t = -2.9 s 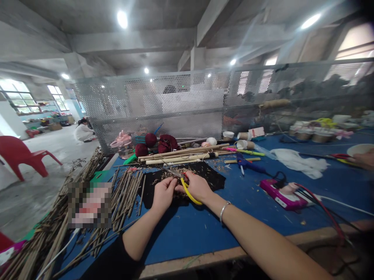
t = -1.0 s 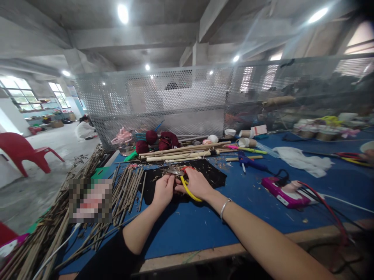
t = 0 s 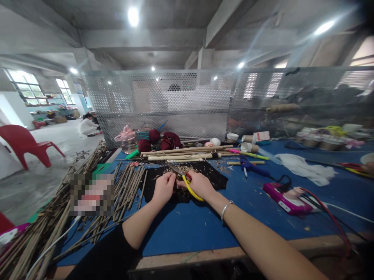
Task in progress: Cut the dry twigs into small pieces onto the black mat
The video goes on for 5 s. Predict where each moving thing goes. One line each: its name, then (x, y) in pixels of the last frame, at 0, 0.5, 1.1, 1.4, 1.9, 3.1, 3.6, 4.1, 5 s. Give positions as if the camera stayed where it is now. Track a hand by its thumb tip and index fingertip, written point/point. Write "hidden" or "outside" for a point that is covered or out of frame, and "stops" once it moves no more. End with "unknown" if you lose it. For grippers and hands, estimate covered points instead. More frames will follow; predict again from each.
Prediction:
left hand: (177, 174)/(178, 182) (178, 174)/(178, 175) (179, 174)/(179, 174) (179, 174)/(181, 174) (177, 175)/(179, 174) (179, 176)/(181, 178) (178, 175)/(180, 175) (177, 175)/(179, 179) (177, 176)/(179, 182)

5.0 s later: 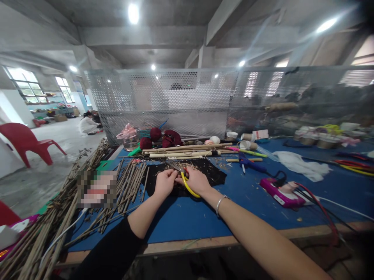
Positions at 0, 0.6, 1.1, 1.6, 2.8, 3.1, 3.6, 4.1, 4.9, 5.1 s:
left hand: (178, 171)/(180, 177) (175, 170)/(178, 174) (178, 171)/(180, 173) (178, 170)/(179, 175) (180, 170)/(180, 170) (179, 170)/(180, 172) (178, 170)/(178, 171) (176, 168)/(178, 169) (179, 168)/(180, 173) (179, 168)/(179, 174)

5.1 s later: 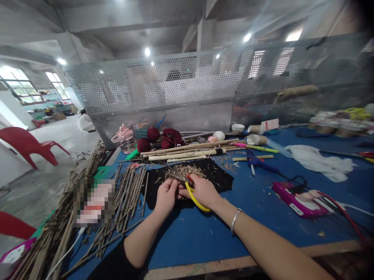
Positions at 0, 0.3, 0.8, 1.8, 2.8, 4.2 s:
scissors with yellow and red handles: (186, 182) (186, 182) (186, 182) (193, 173) (192, 173) (184, 180)
short dry twig: (178, 180) (177, 181) (176, 182) (143, 171) (169, 177) (174, 181)
left hand: (179, 179)/(180, 184) (178, 179)/(179, 184) (177, 178)/(178, 183) (150, 169)/(147, 167) (167, 173)/(168, 173) (177, 180)/(177, 180)
right hand: (181, 191)/(190, 185) (182, 187)/(192, 186) (181, 191)/(190, 183) (187, 178)/(194, 179) (187, 180)/(193, 180) (179, 194)/(187, 181)

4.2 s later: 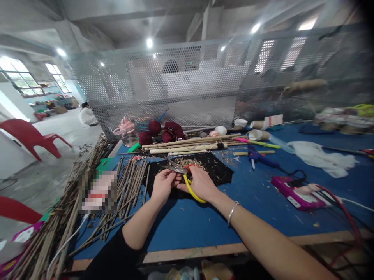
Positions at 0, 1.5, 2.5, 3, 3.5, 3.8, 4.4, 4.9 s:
scissors with yellow and red handles: (185, 173) (185, 174) (184, 175) (184, 175) (184, 176) (188, 175) (243, 152) (254, 151)
left hand: (178, 172)/(177, 172) (175, 171)/(176, 170) (173, 170)/(175, 174) (173, 169)/(175, 171) (172, 169)/(174, 175) (171, 170)/(171, 174) (234, 210)/(240, 206) (266, 235)/(269, 224)
right hand: (179, 185)/(188, 174) (180, 183)/(189, 178) (179, 183)/(188, 178) (178, 186)/(187, 176) (178, 185)/(188, 179) (181, 183)/(192, 180) (269, 144)/(232, 163) (285, 146)/(241, 167)

